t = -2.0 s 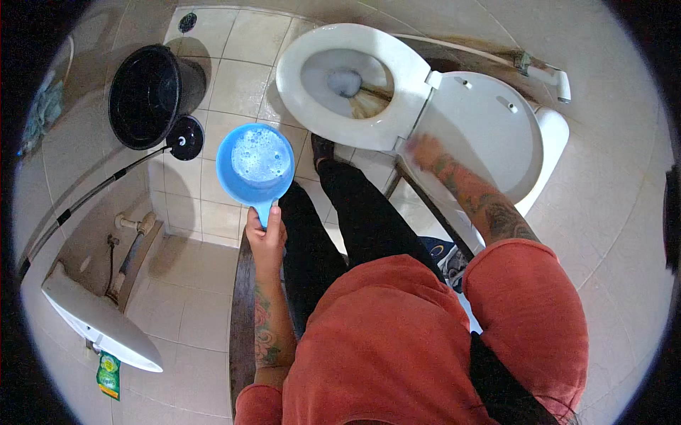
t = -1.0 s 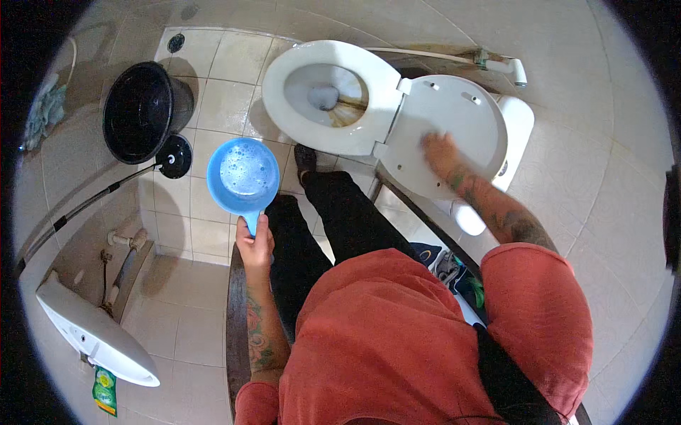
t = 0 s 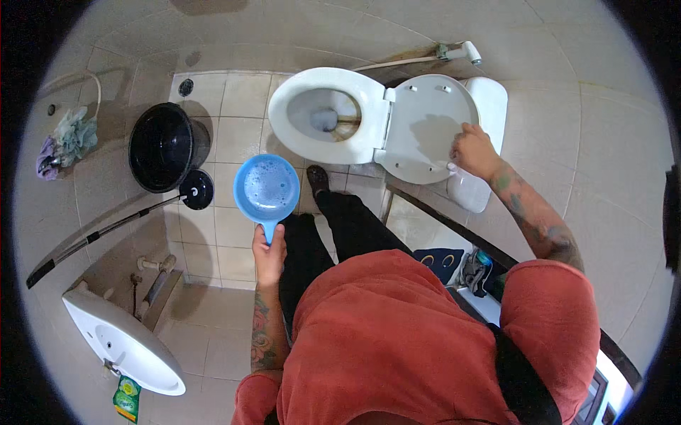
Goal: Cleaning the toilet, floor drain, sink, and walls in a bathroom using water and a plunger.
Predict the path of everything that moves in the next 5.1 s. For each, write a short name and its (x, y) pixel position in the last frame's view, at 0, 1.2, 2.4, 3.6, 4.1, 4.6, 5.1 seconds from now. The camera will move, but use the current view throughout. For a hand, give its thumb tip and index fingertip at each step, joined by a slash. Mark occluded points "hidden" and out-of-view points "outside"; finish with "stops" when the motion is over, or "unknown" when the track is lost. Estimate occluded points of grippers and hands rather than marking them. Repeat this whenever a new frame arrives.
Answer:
blue plastic water dipper: (267, 190) (271, 177) (265, 159) (260, 157) (269, 153) (278, 150) (282, 152)
small lilac cleaning cloth: (452, 167) (271, 114) (321, 94) (325, 69) (318, 115) (343, 155) (393, 102)
white toilet lid: (429, 129) (332, 114) (333, 108) stops
left hand: (280, 225)/(276, 229) (284, 210)/(282, 213) (280, 183)/(279, 189) (276, 185)/(276, 186) (283, 184)/(282, 186) (290, 181)/(289, 182) (293, 183)/(291, 185)
right hand: (460, 152)/(465, 150) (267, 110)/(277, 108) (321, 107)/(321, 91) (329, 77)/(322, 66) (331, 121)/(318, 112) (353, 160)/(339, 149) (391, 118)/(390, 104)

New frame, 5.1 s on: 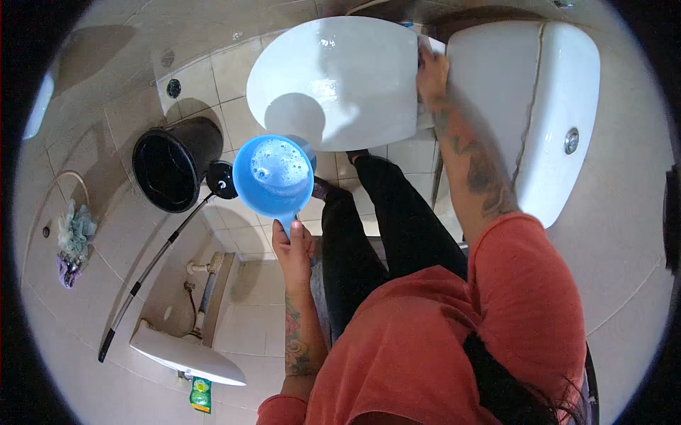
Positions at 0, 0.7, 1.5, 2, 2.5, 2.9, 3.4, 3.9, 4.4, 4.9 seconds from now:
blue plastic water dipper: (273, 178) (276, 184) (271, 203) (270, 200) (271, 212) (274, 218) (282, 220) (299, 221) (288, 221) (289, 238)
small lilac cleaning cloth: (425, 45) (435, 128) (440, 137) (461, 73) (476, 17) (476, 131) (491, 202) (536, 12) (510, 154) (530, 167)
left hand: (296, 219)/(296, 217) (301, 225)/(300, 221) (299, 243)/(299, 236) (299, 242)/(299, 235) (302, 256)/(300, 253) (300, 263)/(297, 262) (300, 275)/(297, 270) (302, 283)/(300, 278) (291, 288)/(294, 271) (289, 306)/(291, 289)
right hand: (426, 67)/(421, 48) (438, 140)/(437, 127) (445, 147)/(444, 139) (464, 84)/(461, 76) (476, 30)/(476, 24) (475, 142)/(472, 133) (498, 218)/(490, 203) (543, 37)/(533, 12) (506, 162)/(511, 153) (528, 171)/(532, 167)

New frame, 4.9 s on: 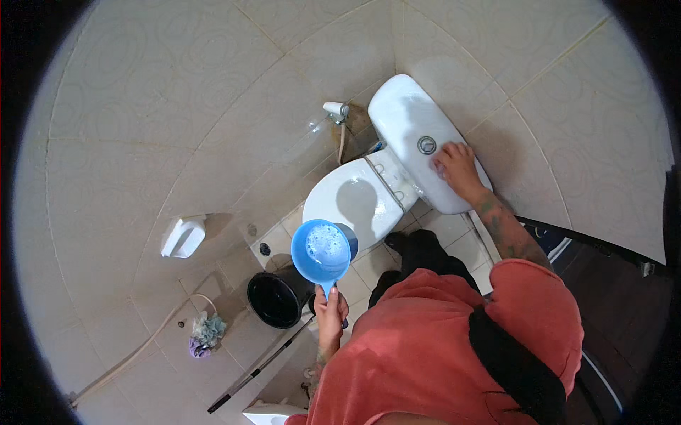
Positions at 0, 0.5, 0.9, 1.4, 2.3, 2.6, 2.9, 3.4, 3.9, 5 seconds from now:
blue plastic water dipper: (322, 253) (322, 257) (329, 260) (311, 322) outside (361, 400) (375, 357) (411, 334) (405, 359) outside
small lilac cleaning cloth: (438, 163) (400, 93) (485, 176) (299, 275) (343, 389) (380, 358) (377, 327) (323, 280) hidden outside
long-handled mop with round black head: (266, 363) (266, 363) (266, 363) (266, 363) (266, 363) (266, 363) (266, 363) (266, 363) (266, 363) (257, 339)
left hand: (332, 287)/(336, 285) (332, 290)/(336, 287) (338, 297)/(340, 296) (333, 344)/(339, 343) outside (373, 403)/(382, 400) (385, 354)/(391, 355) (414, 327)/(420, 327) (408, 341)/(407, 347) outside
right hand: (441, 165)/(439, 161) (400, 96)/(399, 92) (483, 188)/(479, 182) (299, 296)/(281, 297) (347, 418)/(341, 413) (371, 387)/(374, 388) (364, 352)/(364, 354) (324, 302)/(325, 293) (294, 296)/(301, 284) (209, 364)/(209, 364)

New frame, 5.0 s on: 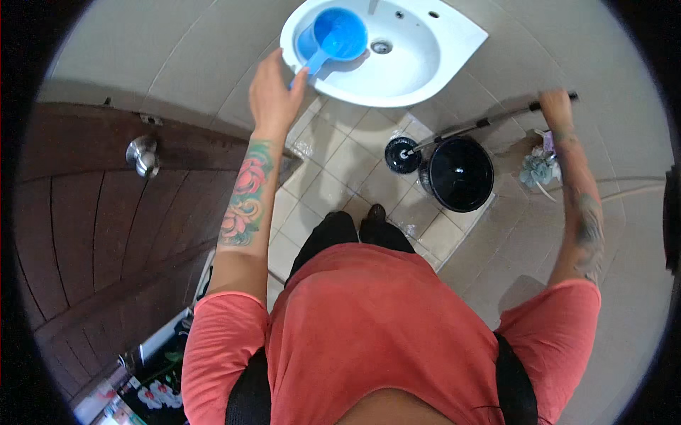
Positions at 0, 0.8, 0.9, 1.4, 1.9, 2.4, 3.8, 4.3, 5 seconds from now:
long-handled mop with round black head: (481, 123) (449, 190) (440, 177) (395, 149) (381, 187) (320, 203) (324, 256) (271, 216) (324, 241)
brown and grey door with metal knob: (122, 228) (158, 220) (159, 220) (168, 274) (201, 336) (217, 353) (246, 351) stops
left hand: (305, 71)/(283, 56) (210, 162)/(239, 134) (213, 160)/(238, 132) (232, 235)/(248, 204) (281, 325)/(277, 313) (285, 353)/(281, 342) (325, 245)/(324, 247) (268, 199)/(276, 205) (329, 223)/(332, 232)
right hand: (547, 105)/(547, 103) (501, 255)/(516, 256) (491, 242)/(505, 241) (464, 185)/(462, 175) (465, 179)/(447, 166) (382, 195)/(360, 183) (299, 251)/(291, 252) (261, 218)/(254, 212) (334, 242)/(317, 242)

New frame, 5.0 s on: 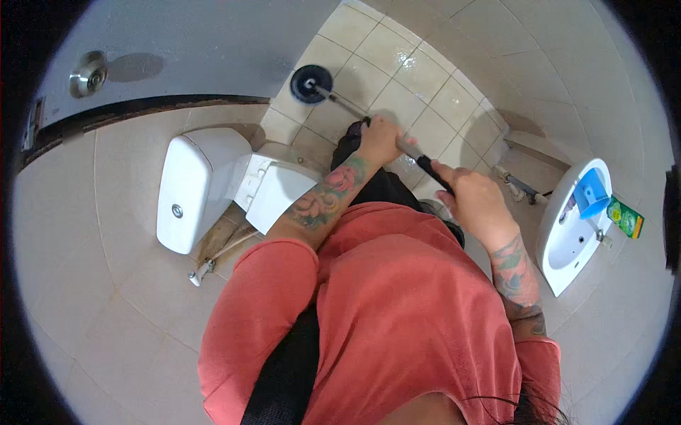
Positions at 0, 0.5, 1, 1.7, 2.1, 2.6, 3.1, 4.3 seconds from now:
long-handled mop with round black head: (378, 127) (417, 160) (443, 120) (417, 195) (390, 179) (431, 200) (431, 189) (419, 99)
left hand: (415, 144)/(397, 143) (449, 163)/(443, 155) (453, 135)/(457, 127) (433, 211)/(436, 198) (406, 181)/(402, 175) (441, 220)/(447, 210) (436, 209)/(442, 201) (410, 133)/(423, 129)
right hand: (446, 193)/(439, 165) (495, 213)/(492, 196) (478, 198)/(484, 182) (491, 258)/(492, 243) (453, 230)/(452, 215) (484, 272)/(486, 254) (477, 264)/(479, 248) (452, 183)/(458, 169)

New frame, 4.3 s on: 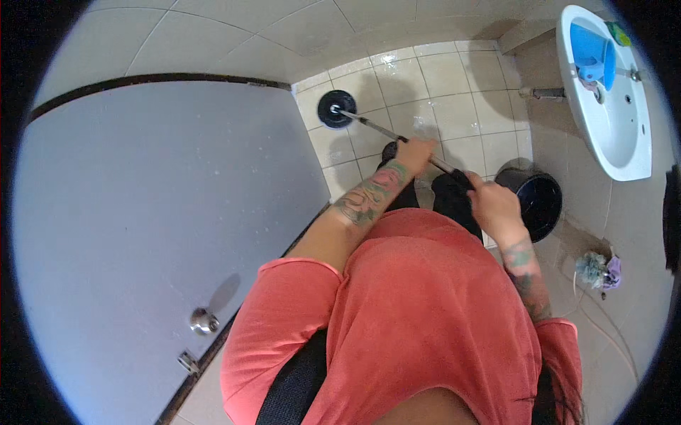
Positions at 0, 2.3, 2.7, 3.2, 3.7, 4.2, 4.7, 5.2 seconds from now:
long-handled mop with round black head: (402, 141) (409, 149) (457, 98) (425, 153) (464, 115) (430, 169) (421, 176) (465, 171)
left hand: (428, 160)/(434, 147) (386, 176)/(399, 181) (443, 105)/(459, 104) (417, 173)/(414, 151) (457, 125)/(456, 113) (413, 190)/(414, 163) (404, 193)/(409, 167) (455, 174)/(457, 163)
right hand: (474, 194)/(471, 175) (368, 223)/(387, 220) (417, 126)/(427, 133) (382, 217)/(390, 214) (432, 146)/(437, 145) (385, 220)/(390, 216) (365, 231)/(371, 224) (425, 197)/(429, 196)

